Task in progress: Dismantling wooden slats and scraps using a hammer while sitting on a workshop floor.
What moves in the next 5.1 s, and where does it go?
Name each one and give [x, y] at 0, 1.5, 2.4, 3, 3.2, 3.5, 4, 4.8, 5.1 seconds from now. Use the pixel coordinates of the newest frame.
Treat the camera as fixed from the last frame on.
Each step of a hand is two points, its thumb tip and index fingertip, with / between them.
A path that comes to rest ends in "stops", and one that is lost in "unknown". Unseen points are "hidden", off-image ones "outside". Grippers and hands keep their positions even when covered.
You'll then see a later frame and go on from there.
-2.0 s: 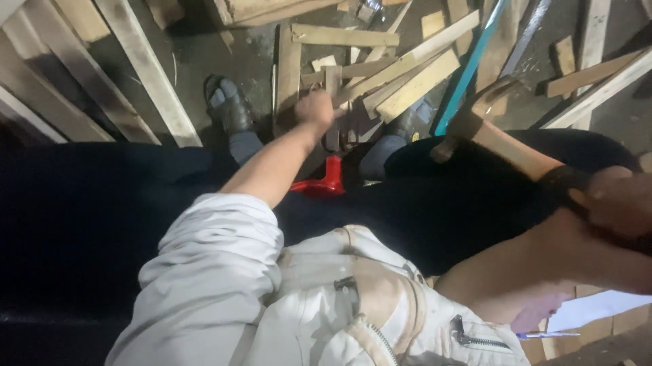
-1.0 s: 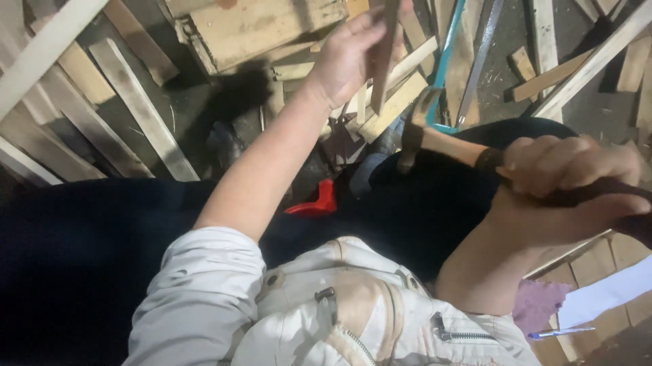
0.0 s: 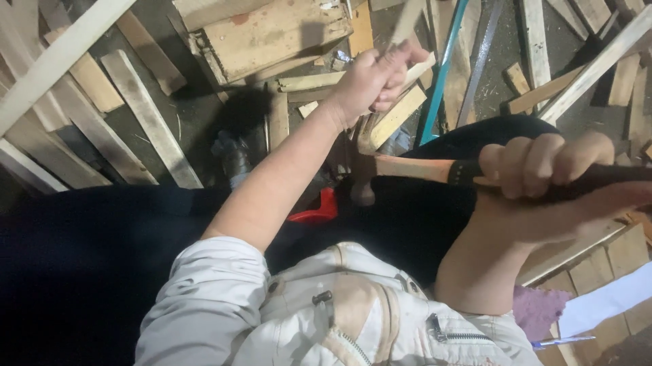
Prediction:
claw hammer: [464, 173] [423, 199] [428, 206] [450, 211] [453, 208] [466, 215] [522, 176] [536, 127] [552, 105]
short thin wooden slat: [392, 51] [382, 64] [410, 41] [382, 53] [371, 73] [371, 101] [364, 97] stops
left hand: [403, 47]/[426, 64] [390, 53]/[397, 78] [419, 32]/[419, 44] [386, 38]/[404, 54] [375, 50]/[395, 60] [381, 70]/[383, 89] [424, 85]/[428, 93] [443, 11]/[428, 30] outside
right hand: [636, 196]/[555, 185] [450, 203]/[434, 205] [456, 217]/[438, 213] [525, 255]/[488, 233] [524, 256]/[486, 233] [561, 313]/[510, 259] [639, 259]/[569, 222] [629, 164]/[550, 180] [642, 143]/[562, 169]

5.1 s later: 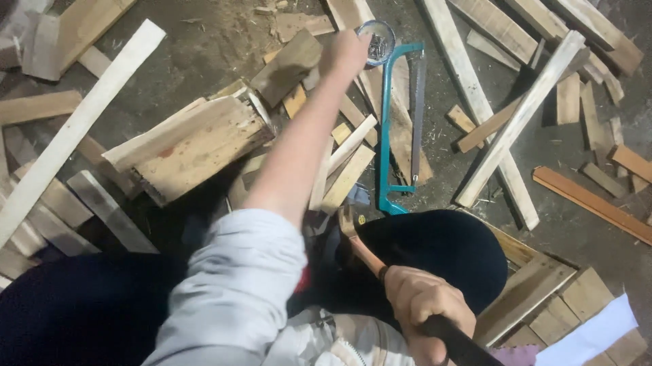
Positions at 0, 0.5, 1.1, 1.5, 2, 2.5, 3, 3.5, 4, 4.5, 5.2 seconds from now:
claw hammer: [387, 274] hidden outside [2, 340] [7, 330] [90, 247] [140, 196] [144, 251] [300, 225] [281, 223] [281, 223]
long pale wooden slat: [59, 147] [59, 147] [37, 192] [50, 195] [12, 259] [19, 259] stops
short wide wooden board: hidden hidden hidden hidden hidden hidden outside [52, 112] [111, 143] [111, 132] [105, 129]
slatted wooden box: [196, 144] [196, 144] [196, 144] [196, 144] [196, 144] [196, 144] [196, 144] [196, 144] [196, 144] [196, 144] [233, 123]
left hand: [367, 35]/[359, 59] [79, 106]/[62, 105] [55, 200]/[14, 186] [44, 199]/[5, 187] outside outside outside [57, 168]/[33, 153] [109, 212]/[96, 198] [117, 173]/[113, 172] [96, 181]/[89, 157]
right hand: [429, 348]/[412, 326] [374, 350]/[369, 323] [301, 253]/[305, 276] [272, 231]/[278, 257] [265, 234]/[265, 260] unknown

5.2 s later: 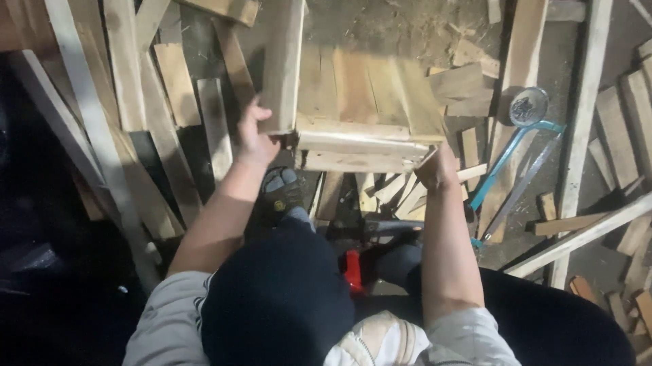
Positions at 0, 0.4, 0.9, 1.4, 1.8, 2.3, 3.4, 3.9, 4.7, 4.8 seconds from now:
long pale wooden slat: [97, 127] [97, 127] [97, 127] [97, 127] [97, 127] [97, 127] [97, 127] [110, 158] [145, 168] [178, 162]
short wide wooden board: [282, 63] [249, 58] [311, 104] [325, 142] [331, 143] [333, 142] [324, 149] [325, 155] stops
slatted wooden box: [365, 112] [343, 99] [337, 91] stops
narrow tan wooden slat: [123, 53] [123, 53] [123, 53] [123, 53] [123, 53] [123, 53] [186, 98] [252, 214] stops
left hand: [275, 111]/[274, 85] [263, 108]/[260, 91] [262, 135]/[269, 129] [276, 128]/[263, 119] [273, 137]/[270, 125] [274, 136]/[271, 128] [221, 198]/[194, 191] [146, 184]/[80, 189] [172, 198]/[168, 196] [202, 204]/[183, 191]
right hand: [440, 132]/[437, 134] [401, 112]/[402, 119] [409, 106]/[422, 97] [384, 140]/[383, 137] [392, 141]/[395, 129] [390, 139]/[396, 134] [392, 134]/[394, 136] [402, 140]/[402, 138] [391, 152]/[389, 149] [387, 156]/[385, 154]

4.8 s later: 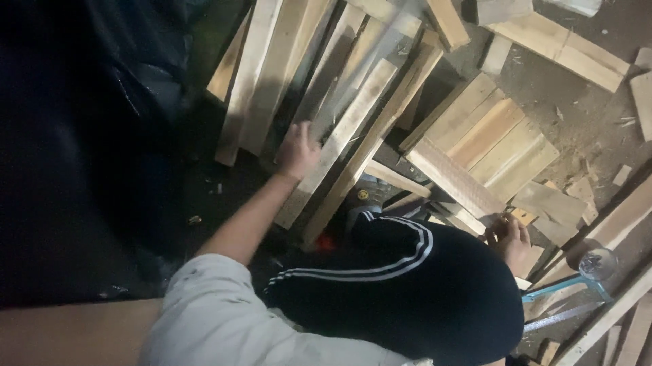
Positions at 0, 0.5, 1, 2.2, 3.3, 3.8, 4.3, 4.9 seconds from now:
long pale wooden slat: [336, 102] [385, 130] stops
yellowish wooden plank: hidden hidden hidden [386, 91] [435, 122] [458, 132] [508, 130] [454, 114]
grey-brown wooden plank: hidden hidden hidden [295, 150] [295, 150] [315, 116] [310, 89] [438, 130]
thick whitish wooden slat: [248, 71] [248, 71] [257, 51] [263, 65] stops
left hand: [315, 145]/[309, 124] [316, 120]/[300, 110] [272, 91]/[273, 66] [334, 129]/[347, 87] [378, 133]/[381, 114] [307, 140]/[285, 109] [287, 115]/[280, 76] [418, 139]/[412, 126]
right hand: [513, 219]/[509, 216] [510, 221]/[507, 218] [512, 225]/[503, 224] [546, 226]/[542, 221] [515, 199]/[505, 201] [536, 203]/[536, 208] [587, 224]/[587, 231] [582, 209]/[577, 215]

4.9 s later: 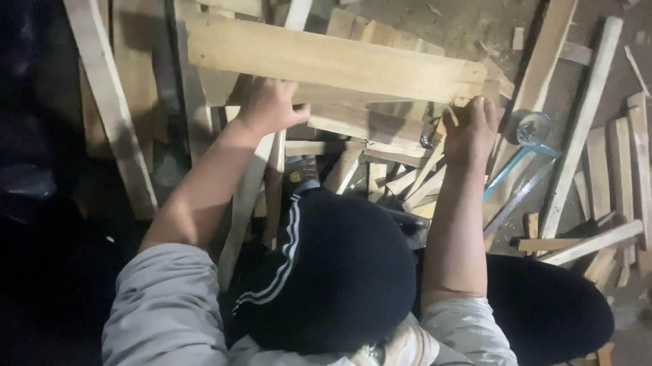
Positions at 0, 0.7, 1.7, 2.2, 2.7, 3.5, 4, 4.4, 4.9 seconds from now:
yellowish wooden plank: [336, 61] [372, 69] [223, 185] stops
long wide knotted plank: [134, 71] [134, 71] [134, 71] [134, 71] [134, 71] [492, 95] [473, 108] [452, 105] [448, 104]
thick whitish wooden slat: [110, 97] [110, 97] [110, 97] [96, 106] [95, 68] [110, 93] stops
left hand: [305, 105]/[292, 96] [240, 76]/[222, 46] [160, 188]/[147, 180] [133, 130]/[135, 135] [127, 117]/[130, 118] [329, 74]/[327, 66] [313, 74]/[313, 62] [318, 83]/[318, 68] [318, 82]/[316, 69]
right hand: [476, 95]/[474, 102] [474, 107]/[483, 97] [339, 130]/[328, 110] [363, 124]/[357, 113] [349, 137]/[346, 131] [469, 108]/[461, 114] [464, 108]/[462, 109] [453, 110]/[450, 112] [439, 112]/[433, 112]

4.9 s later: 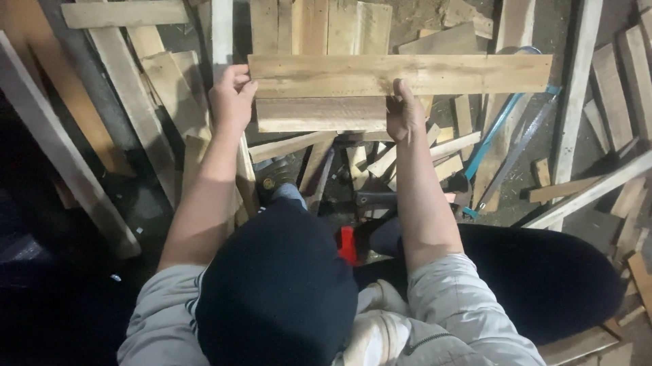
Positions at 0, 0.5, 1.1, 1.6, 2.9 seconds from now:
long wide knotted plank: [399, 75] [398, 77] [396, 87] [386, 91] [350, 80]
thick whitish wooden slat: [63, 147] [63, 147] [63, 147] [64, 164] [54, 172]
left hand: [254, 84]/[249, 70] [257, 84]/[251, 70] [62, 195]/[42, 191] [113, 213]/[72, 217] [196, 179]/[196, 166]
right hand: [401, 81]/[396, 81] [400, 81]/[397, 80] [396, 82]/[395, 83] [402, 79]/[401, 96] [382, 107]/[375, 91]

